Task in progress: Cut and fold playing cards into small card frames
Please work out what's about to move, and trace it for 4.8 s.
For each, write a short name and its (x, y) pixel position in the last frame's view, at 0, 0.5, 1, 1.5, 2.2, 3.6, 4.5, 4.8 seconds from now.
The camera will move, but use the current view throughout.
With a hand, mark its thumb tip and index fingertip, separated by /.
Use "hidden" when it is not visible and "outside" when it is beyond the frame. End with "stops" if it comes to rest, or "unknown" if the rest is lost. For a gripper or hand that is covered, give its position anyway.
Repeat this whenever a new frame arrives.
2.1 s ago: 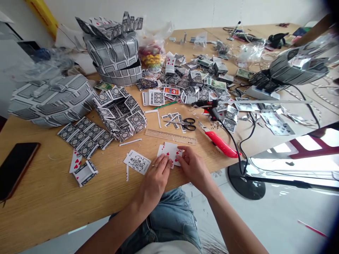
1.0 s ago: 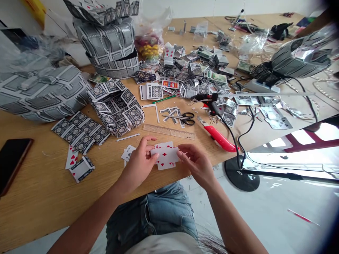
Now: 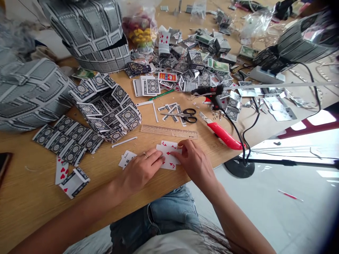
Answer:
four of diamonds playing card: (168, 164) (168, 163) (169, 163) (169, 163) (168, 164) (167, 162) (170, 144) (169, 144)
left hand: (158, 163)/(164, 159) (157, 161)/(165, 158) (157, 163)/(165, 159) (158, 163)/(166, 159) (158, 163)/(165, 159) (165, 163)/(163, 163) (162, 155)/(164, 151) (161, 154)/(161, 149)
right hand: (174, 151)/(178, 148) (174, 150)/(178, 149) (173, 151)/(179, 150) (173, 152)/(179, 150) (177, 162)/(173, 162) (176, 168)/(173, 169) (175, 159)/(178, 154) (175, 160)/(179, 152)

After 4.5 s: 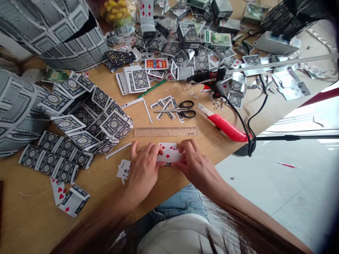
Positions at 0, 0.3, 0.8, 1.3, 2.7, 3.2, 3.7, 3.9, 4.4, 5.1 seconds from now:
ace of diamonds playing card: (168, 156) (167, 156) (167, 157) (166, 158) (161, 176) (165, 166) (163, 162) stops
four of diamonds playing card: (168, 147) (167, 147) (168, 148) (167, 149) (170, 189) (169, 175) (167, 171) (167, 171) (168, 170) (161, 152)
left hand: (161, 159)/(162, 156) (159, 158)/(159, 153) (158, 161)/(157, 158) (154, 165)/(154, 163) (163, 175)/(164, 157) (164, 179)/(166, 172) (156, 178)/(166, 174) (158, 177)/(165, 173) (157, 176)/(165, 173) (160, 168)/(163, 170)
right hand: (176, 161)/(178, 156) (175, 162)/(179, 153) (168, 161)/(170, 141) (168, 160)/(173, 146) (188, 174)/(177, 165) (182, 173)/(169, 166) (183, 172)/(172, 166) (180, 170)/(172, 166) (179, 170)/(172, 165) (174, 168)/(171, 164)

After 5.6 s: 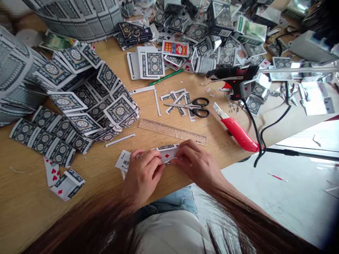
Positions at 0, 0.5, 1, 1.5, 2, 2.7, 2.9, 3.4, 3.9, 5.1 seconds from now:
ace of diamonds playing card: (167, 155) (168, 154) (168, 155) (171, 155) (163, 164) (160, 167) (160, 166) (154, 158) (155, 159) (150, 156)
four of diamonds playing card: (167, 147) (166, 147) (165, 148) (168, 162) (162, 160) (167, 172) (167, 171) (162, 156) (162, 154) (158, 153)
left hand: (161, 162)/(163, 166) (155, 159)/(170, 151) (157, 160)/(170, 152) (158, 162)/(169, 152) (164, 171)/(163, 155) (161, 166)/(160, 158) (162, 167)/(159, 159) (152, 158)/(148, 154) (154, 160)/(148, 158) (148, 156)/(145, 152)
right hand: (173, 159)/(177, 160) (173, 157)/(180, 155) (168, 159)/(176, 152) (181, 155)/(182, 145) (168, 161)/(175, 156) (166, 152)/(168, 154) (164, 149)/(167, 153) (163, 160)/(167, 169) (159, 159)/(170, 171) (161, 169)/(165, 180)

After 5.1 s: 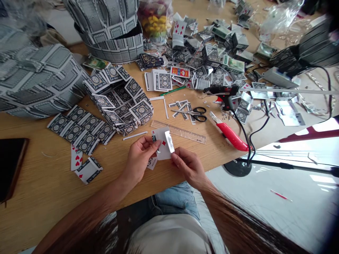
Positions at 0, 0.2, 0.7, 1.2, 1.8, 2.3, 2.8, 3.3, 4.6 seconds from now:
ace of diamonds playing card: (163, 144) (163, 144) (166, 148) (175, 147) (173, 149) (173, 149) (173, 148) stops
four of diamonds playing card: (169, 142) (169, 142) (172, 143) (180, 143) stops
left hand: (164, 141)/(158, 142) (163, 141)/(157, 143) (167, 144)/(158, 146) (170, 154)/(168, 142) (165, 159)/(172, 158) (165, 160)/(174, 157) (168, 160)/(175, 156) (171, 159)/(171, 156) (172, 154)/(171, 156)
right hand: (172, 155)/(174, 166) (171, 155)/(174, 166) (180, 163)/(170, 157) (189, 161)/(177, 158) (184, 163)/(178, 158) (182, 164)/(178, 159) (182, 166)/(177, 158) (180, 163)/(178, 155) (182, 159)/(177, 155)

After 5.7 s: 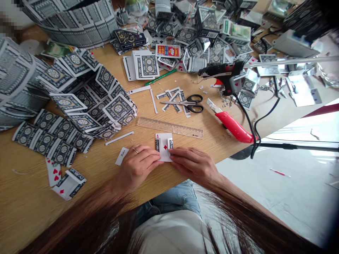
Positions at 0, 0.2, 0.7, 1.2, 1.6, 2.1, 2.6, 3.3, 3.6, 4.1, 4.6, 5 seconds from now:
ace of diamonds playing card: (165, 147) (165, 147) (164, 145) (163, 144) (163, 145) (164, 145) (170, 156) (167, 158) (164, 155) stops
four of diamonds playing card: (171, 144) (170, 144) (170, 145) (169, 143) (169, 144) (170, 146) (164, 149) (172, 151) (170, 149) (170, 150) (172, 159) (171, 157)
left hand: (161, 159)/(163, 158) (162, 157)/(162, 158) (161, 153)/(156, 152) (155, 150)/(150, 142) (155, 151)/(150, 139) (156, 151)/(151, 145) (162, 155)/(162, 147) (159, 163)/(161, 157) (158, 167)/(163, 163) (160, 168)/(163, 162) (162, 166)/(163, 159) (160, 164)/(162, 159)
right hand: (175, 164)/(169, 160) (172, 161)/(168, 160) (170, 154)/(170, 157) (168, 151)/(174, 140) (162, 151)/(163, 136) (163, 151)/(165, 137) (164, 175)/(172, 139) (176, 164)/(166, 159) (172, 163)/(163, 159) (173, 170)/(168, 163) (164, 148)/(159, 143) (162, 143)/(158, 143)

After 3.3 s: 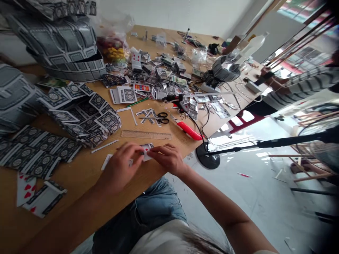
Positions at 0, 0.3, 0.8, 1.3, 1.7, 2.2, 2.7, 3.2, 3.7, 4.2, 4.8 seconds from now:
four of diamonds playing card: (150, 146) (149, 147) (149, 148) (152, 156) stops
left hand: (141, 154)/(142, 150) (141, 162)/(145, 159) (142, 164)/(145, 159) (144, 163)/(145, 158) (142, 161)/(144, 159) (143, 162)/(143, 160) (139, 165)/(150, 155) stops
right hand: (154, 157)/(146, 155) (152, 157)/(144, 156) (153, 163)/(149, 158) (144, 147)/(141, 145) (142, 144)/(139, 146) (147, 145)/(138, 145) (142, 146)/(138, 146) stops

